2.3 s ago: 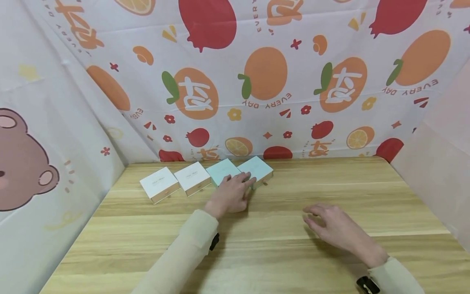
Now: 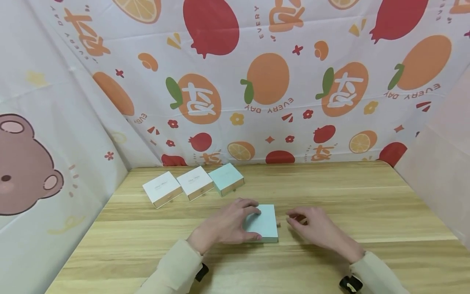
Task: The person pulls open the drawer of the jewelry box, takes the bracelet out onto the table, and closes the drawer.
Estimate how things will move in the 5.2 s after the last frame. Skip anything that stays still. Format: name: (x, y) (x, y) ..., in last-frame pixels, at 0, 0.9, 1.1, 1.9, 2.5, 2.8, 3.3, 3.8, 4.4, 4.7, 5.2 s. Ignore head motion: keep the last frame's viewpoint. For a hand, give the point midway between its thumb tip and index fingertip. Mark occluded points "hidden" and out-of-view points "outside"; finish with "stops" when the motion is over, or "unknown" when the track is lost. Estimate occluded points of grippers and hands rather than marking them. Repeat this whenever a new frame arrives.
right hand: (275, 219) (261, 224) (262, 225) (262, 226) (267, 228) (269, 229) (270, 229) (274, 228) (280, 228) stops

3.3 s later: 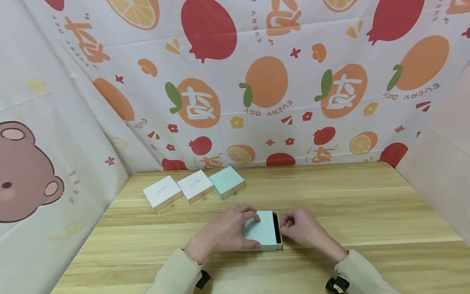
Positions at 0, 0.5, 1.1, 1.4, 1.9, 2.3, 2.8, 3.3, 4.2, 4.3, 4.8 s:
right hand: (271, 232) (275, 231) (281, 231) (282, 231) (282, 231) (283, 230) (286, 230) (286, 230) (290, 231) stops

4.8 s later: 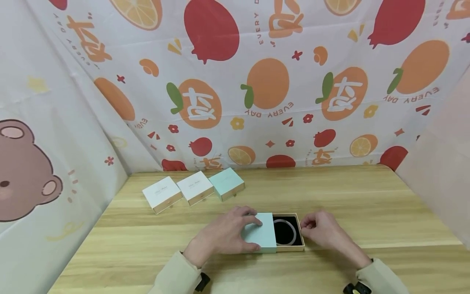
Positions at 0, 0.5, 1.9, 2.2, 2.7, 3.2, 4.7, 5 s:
right hand: (291, 233) (291, 233) (297, 232) (298, 233) (296, 233) (294, 231) (286, 221) (289, 221)

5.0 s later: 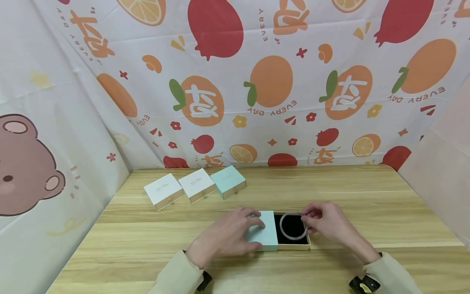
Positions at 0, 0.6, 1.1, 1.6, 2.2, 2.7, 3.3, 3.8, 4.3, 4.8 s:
pale bangle bracelet: (294, 226) (303, 214) (311, 208) (318, 206) (327, 198) (334, 192) (338, 184) (342, 179) stops
right hand: (290, 219) (301, 210) (309, 206) (317, 203) (325, 197) (331, 190) (335, 186) stops

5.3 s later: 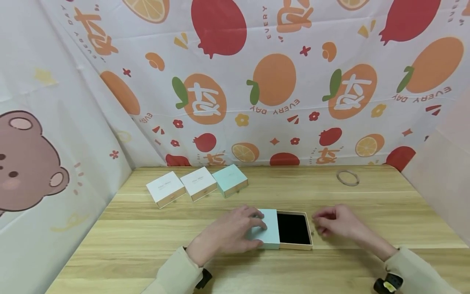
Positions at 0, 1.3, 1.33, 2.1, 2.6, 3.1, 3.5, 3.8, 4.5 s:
right hand: (302, 221) (294, 229) (294, 229) (286, 228) (281, 229) stops

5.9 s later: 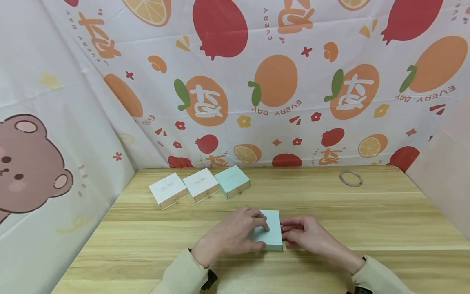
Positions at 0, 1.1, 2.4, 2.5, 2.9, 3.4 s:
mint green jewelry box: (267, 229) (299, 193) (316, 179) (317, 178) (324, 177) (325, 178)
left hand: (254, 240) (288, 201) (299, 185) (301, 185) (308, 184) (284, 190)
right hand: (269, 229) (316, 226) (320, 228) stops

